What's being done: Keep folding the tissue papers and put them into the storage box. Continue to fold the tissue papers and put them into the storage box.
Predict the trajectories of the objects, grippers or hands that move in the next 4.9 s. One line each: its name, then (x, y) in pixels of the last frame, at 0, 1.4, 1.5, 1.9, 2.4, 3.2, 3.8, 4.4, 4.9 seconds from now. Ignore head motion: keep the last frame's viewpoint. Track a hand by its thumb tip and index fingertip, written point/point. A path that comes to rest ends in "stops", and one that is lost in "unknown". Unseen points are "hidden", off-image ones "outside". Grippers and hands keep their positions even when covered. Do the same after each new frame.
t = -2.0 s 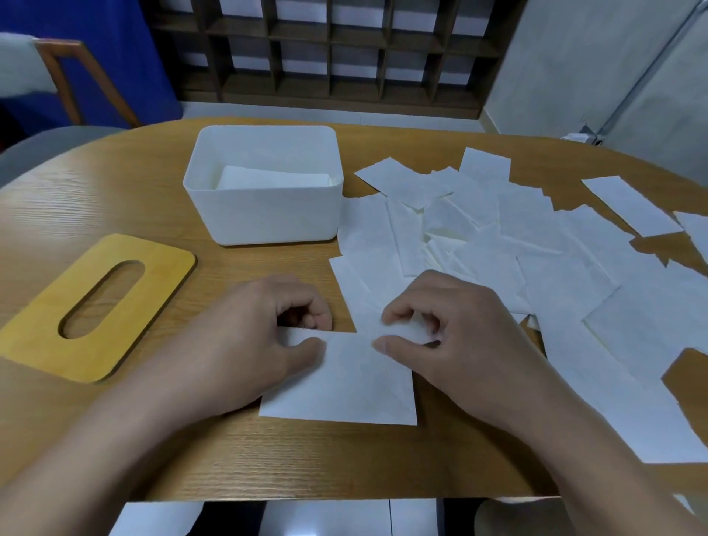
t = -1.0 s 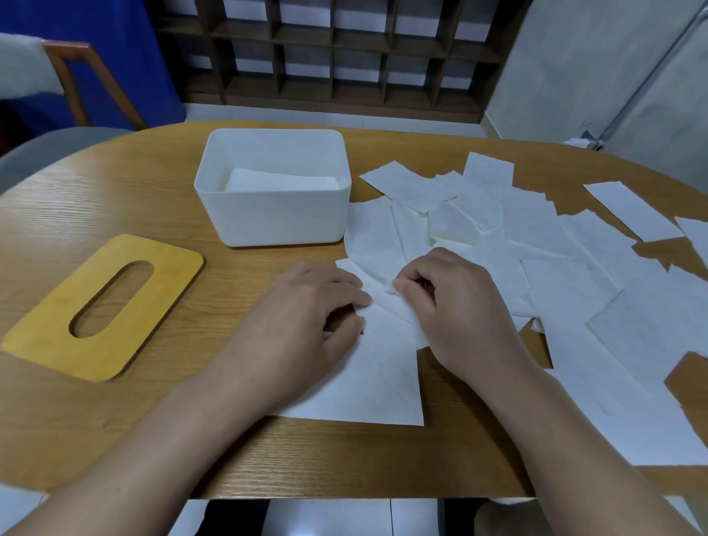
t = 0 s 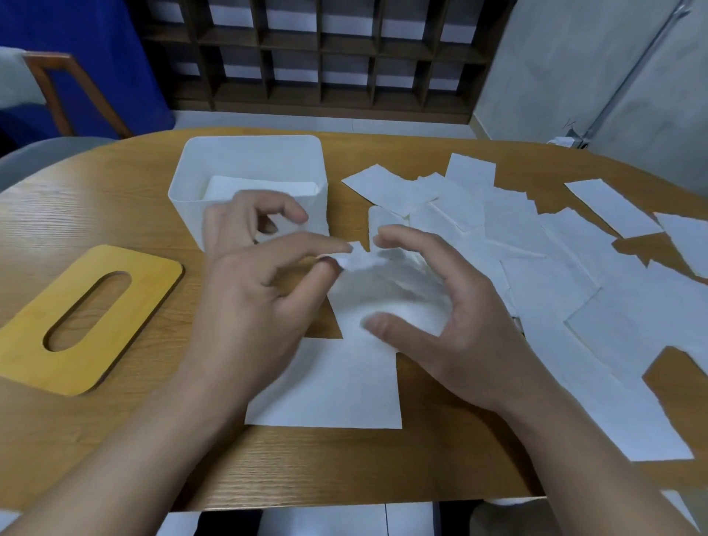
stack of folded white tissues: (330, 384) (330, 384) (330, 384) (330, 384) (330, 384) (330, 384) (330, 384) (330, 384) (306, 386)
white tissue sheet: (385, 287) (352, 342) (349, 360) (330, 376) (325, 377) (325, 377) (325, 377) hidden hidden
white tissue sheet: (387, 222) (387, 222) (387, 222) (387, 222) (387, 222) (351, 259) (339, 303) (317, 362) (304, 385)
left hand: (329, 257)/(345, 250) (308, 301)/(306, 279) (313, 321)/(309, 308) (302, 330)/(294, 321) (312, 316)/(312, 307) (322, 249)/(345, 273) (300, 242)/(304, 221) (283, 305)/(276, 322) (307, 370)/(306, 306)
right hand: (369, 314)/(380, 243) (385, 293)/(391, 311) (374, 319)/(388, 309) (359, 345)/(377, 335) (381, 305)/(379, 282) (369, 305)/(354, 280) (390, 287)/(388, 286) (366, 320)/(375, 323) (348, 357)/(360, 325)

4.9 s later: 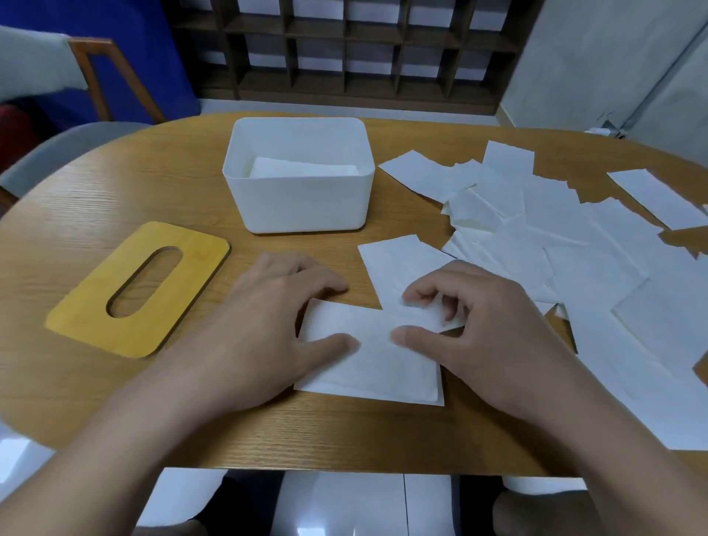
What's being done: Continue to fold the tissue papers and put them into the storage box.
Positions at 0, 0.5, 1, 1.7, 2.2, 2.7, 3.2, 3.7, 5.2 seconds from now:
stack of folded white tissues: (371, 354) (376, 360) (388, 272) (384, 284) (383, 282) (359, 214) (300, 152) (306, 165) (313, 168)
left hand: (359, 344)/(353, 284) (369, 369)/(359, 315) (360, 277)/(353, 238) (350, 283)/(334, 215) (339, 264)/(318, 212) (305, 205)/(290, 189) (262, 130)/(269, 150) (263, 138)/(276, 154) (378, 279)/(399, 269)
right hand: (397, 334)/(407, 304) (391, 354)/(417, 348) (411, 280)/(430, 247) (406, 288)/(426, 238) (427, 275)/(430, 254) (414, 241)/(433, 228) (333, 149)/(337, 140) (321, 161)/(326, 132) (446, 291)/(442, 304)

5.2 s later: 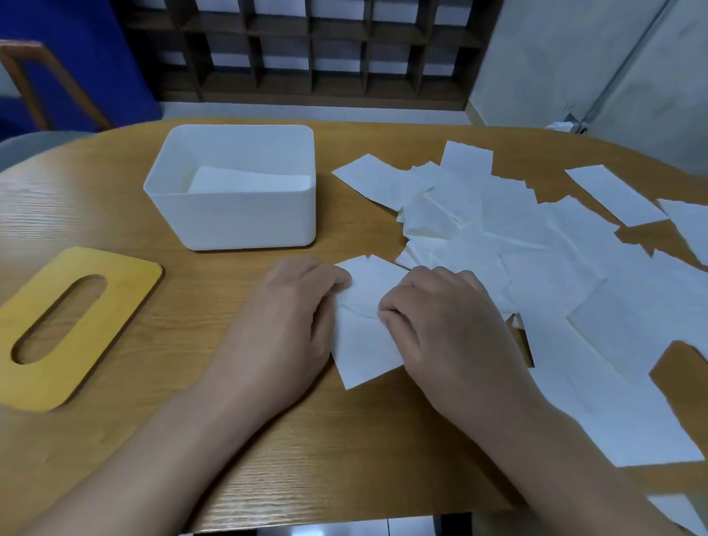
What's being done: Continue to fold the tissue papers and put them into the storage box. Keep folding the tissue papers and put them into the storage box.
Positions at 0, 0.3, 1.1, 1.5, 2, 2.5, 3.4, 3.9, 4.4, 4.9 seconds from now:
stack of folded white tissues: (371, 290) (371, 299) (380, 389) stops
white tissue sheet: (367, 348) (367, 348) (367, 348) (342, 294) (357, 276) (350, 381) (382, 391) stops
white tissue sheet: hidden hidden hidden hidden hidden (441, 276) (441, 276) (436, 264) (403, 303) (378, 310)
left hand: (324, 299)/(345, 287) (351, 303)/(362, 279) (311, 329)/(307, 313) (348, 304)/(337, 247) (321, 265)/(308, 236) (324, 334)/(329, 299) (395, 348)/(400, 317) (378, 308)/(386, 296) (356, 294)/(368, 279) (319, 247)/(325, 261)
right hand: (397, 308)/(393, 322) (386, 298)/(385, 310) (368, 327)/(388, 319) (371, 312)/(378, 323) (405, 271)/(413, 242) (383, 349)/(388, 321) (423, 271)/(434, 270) (421, 254)/(418, 262) (381, 288)/(374, 291) (439, 258)/(421, 264)

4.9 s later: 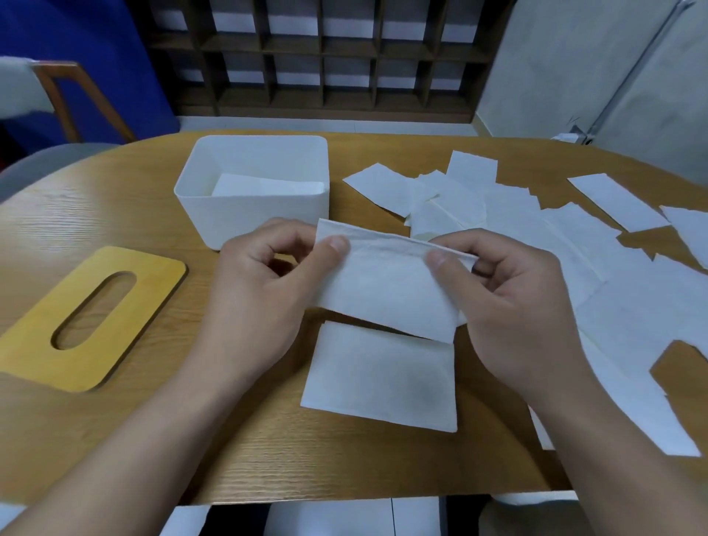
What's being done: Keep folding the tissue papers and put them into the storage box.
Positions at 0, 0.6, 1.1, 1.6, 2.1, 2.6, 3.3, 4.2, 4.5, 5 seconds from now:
stack of folded white tissues: (382, 376) (382, 376) (390, 378) (384, 335) (348, 294) (347, 305) (329, 251) (272, 189) stops
white tissue sheet: (389, 281) (388, 395) (388, 392) hidden hidden hidden hidden hidden hidden hidden
left hand: (334, 243)/(338, 257) (344, 329)/(323, 344) (379, 376)/(365, 304) (365, 327)/(341, 310) (329, 306)/(314, 272) (317, 298)/(309, 280) (271, 241)/(270, 235) (206, 164)/(225, 171) (208, 166)/(228, 174) (351, 233)/(372, 232)
right hand: (444, 254)/(427, 260) (425, 334)/(444, 356) (415, 379)/(415, 323) (406, 331)/(417, 331) (364, 302)/(378, 268) (365, 295)/(382, 276) (370, 267)/(385, 245) (279, 184)/(299, 164) (273, 194)/(276, 173) (369, 253)/(375, 239)

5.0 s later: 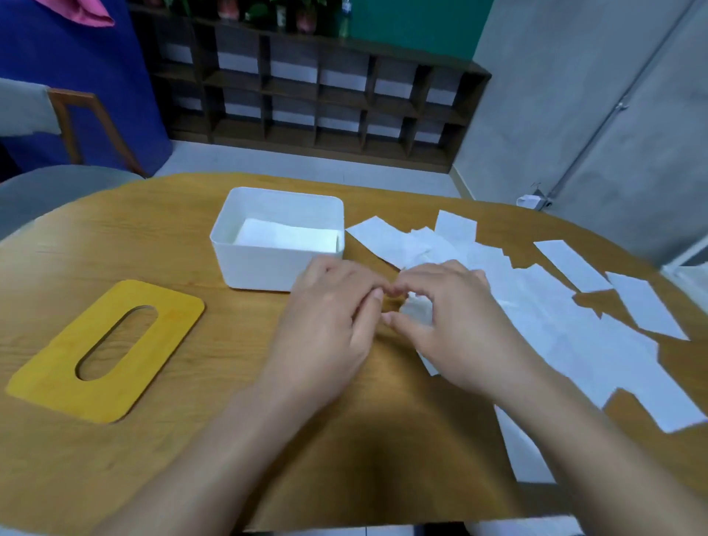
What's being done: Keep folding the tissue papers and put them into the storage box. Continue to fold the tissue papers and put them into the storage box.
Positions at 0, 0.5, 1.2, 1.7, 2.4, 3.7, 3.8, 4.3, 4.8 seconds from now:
white tissue sheet: hidden (449, 284) (402, 311) (407, 320) (378, 351) (360, 374) (366, 363) (357, 370) (358, 383)
left hand: (371, 291)/(386, 290) (457, 355)/(457, 323) (395, 368)/(401, 370) (355, 328)/(340, 276) (364, 361)/(361, 328) (299, 299)/(351, 327) (307, 301)/(355, 321) (332, 355)/(331, 338) (327, 341)/(328, 345)
right hand: (382, 307)/(386, 294) (479, 340)/(475, 320) (419, 349)/(393, 334) (450, 321)/(449, 297) (427, 320)/(417, 321) (405, 332)/(400, 330) (410, 329)/(405, 323) (380, 367)/(386, 321) (397, 339)/(390, 335)

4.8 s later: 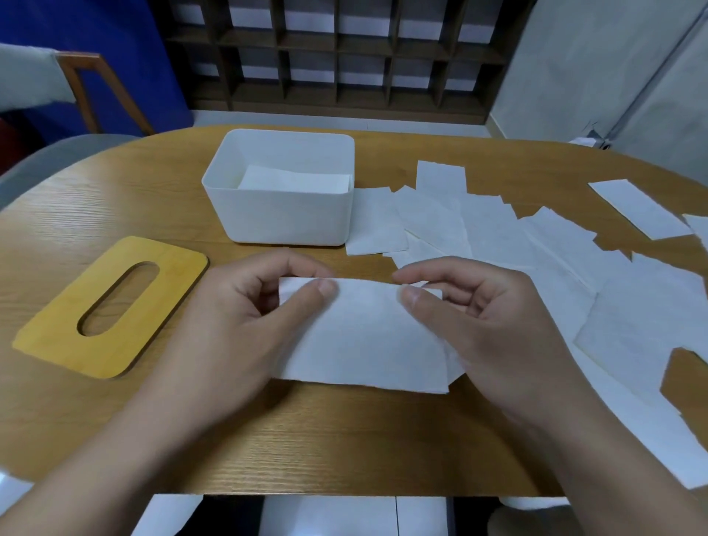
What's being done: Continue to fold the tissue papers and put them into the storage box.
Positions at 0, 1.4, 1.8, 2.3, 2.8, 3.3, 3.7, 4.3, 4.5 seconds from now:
white tissue sheet: (363, 336) (358, 372) stops
white tissue sheet: (375, 221) (377, 214) (364, 262) (343, 350) (338, 372) (384, 373) stops
white tissue sheet: hidden hidden hidden hidden (465, 289) (465, 289) (471, 290) (406, 296) (401, 286)
left hand: (325, 289)/(327, 294) (380, 280)/(367, 216) (350, 265)/(367, 262) (312, 290)/(312, 289) (323, 319)/(329, 314) (381, 308)/(391, 306) (406, 302)/(411, 300) (379, 293)/(390, 259) (366, 272)/(373, 279)
right hand: (409, 285)/(400, 280) (394, 225)/(398, 237) (398, 256)/(415, 216) (395, 304)/(394, 298) (377, 342)/(387, 313) (475, 244)/(483, 236) (491, 254)/(483, 268) (422, 283)/(411, 293) (446, 256)/(438, 273)

